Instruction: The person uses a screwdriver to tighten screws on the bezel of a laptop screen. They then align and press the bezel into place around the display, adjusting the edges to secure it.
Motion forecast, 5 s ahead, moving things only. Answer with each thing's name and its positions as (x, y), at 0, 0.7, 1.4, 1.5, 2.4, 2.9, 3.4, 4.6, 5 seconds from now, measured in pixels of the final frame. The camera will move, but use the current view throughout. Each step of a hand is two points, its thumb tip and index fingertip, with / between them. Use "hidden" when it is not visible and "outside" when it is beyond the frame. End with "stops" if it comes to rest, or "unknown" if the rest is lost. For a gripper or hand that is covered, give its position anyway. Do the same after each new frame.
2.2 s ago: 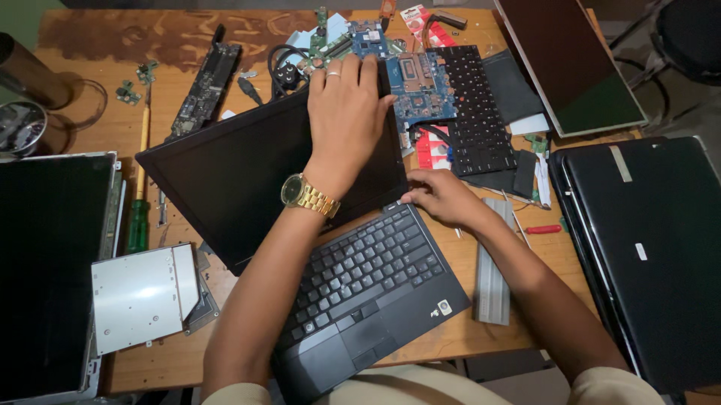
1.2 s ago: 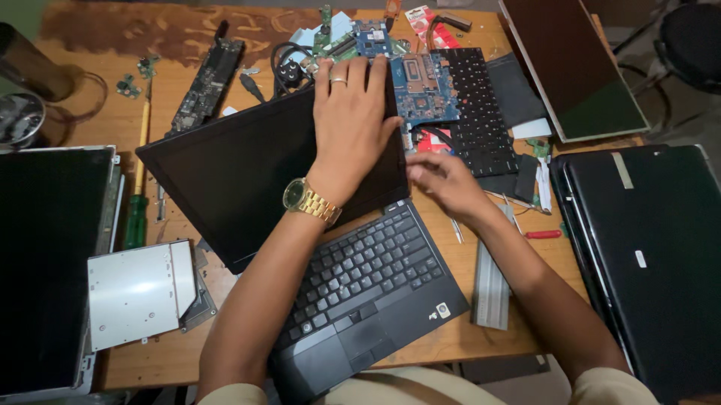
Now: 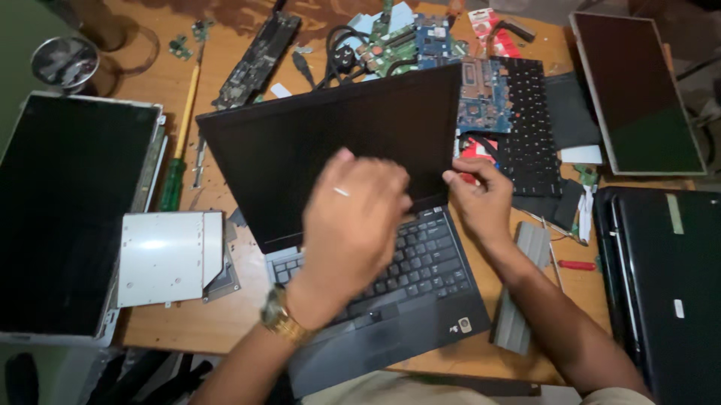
left hand: (401, 213)/(405, 180) (430, 218)/(442, 190) (427, 219)/(443, 187) (427, 219)/(443, 186) (426, 219)/(442, 185) (396, 72)/(383, 69) (403, 66)/(393, 66) (364, 81)/(355, 81) (287, 98)/(281, 98)
right hand: (449, 176)/(455, 165) (447, 168)/(444, 161) (453, 136)/(452, 134) (464, 117)/(449, 111) (439, 63)/(429, 77) (437, 62)/(427, 73) (437, 61)/(429, 71) (396, 78)/(400, 74) (386, 79)/(392, 78)

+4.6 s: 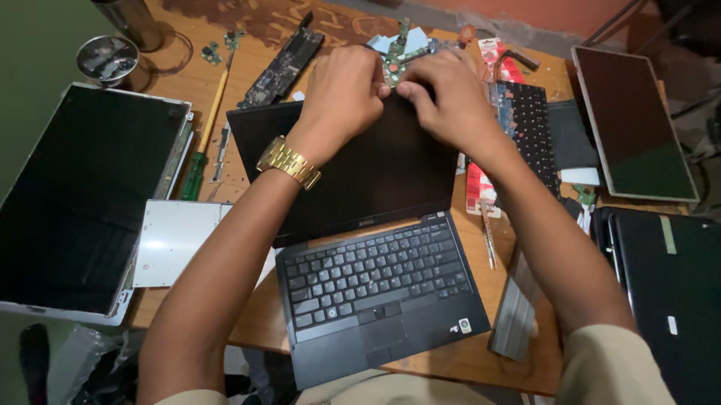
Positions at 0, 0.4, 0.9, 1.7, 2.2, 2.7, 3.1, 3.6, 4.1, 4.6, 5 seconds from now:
left hand: (380, 88)/(371, 88) (307, 100)/(301, 100) (316, 105)/(310, 100) (401, 100)/(385, 98) (406, 93)/(388, 95) (409, 92)/(390, 94) (408, 92)/(388, 94) (406, 87)/(389, 90) stops
right hand: (409, 87)/(414, 84) (400, 88)/(406, 87) (468, 98)/(463, 98) (448, 148)/(451, 152) (447, 170)/(454, 174) (449, 202)/(451, 192) (451, 212)/(454, 204) (451, 212)/(449, 205) (447, 208)/(447, 202) (436, 214)/(431, 187) (424, 213)/(427, 184)

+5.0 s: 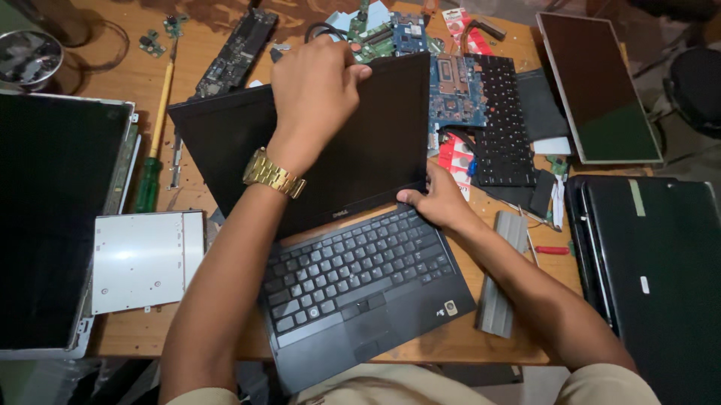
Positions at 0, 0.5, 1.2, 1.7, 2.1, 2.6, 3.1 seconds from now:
left hand: (368, 69)/(350, 67) (369, 71)/(352, 67) (310, 98)/(291, 83) (260, 246)/(206, 217) (254, 248)/(222, 220) (253, 248)/(227, 231) (248, 249)/(231, 230)
right hand: (400, 196)/(400, 166) (420, 192)/(412, 181) (424, 193)/(424, 186) (421, 198)/(422, 189) (417, 200)/(420, 195) (418, 198)/(420, 192) (421, 195)/(428, 188)

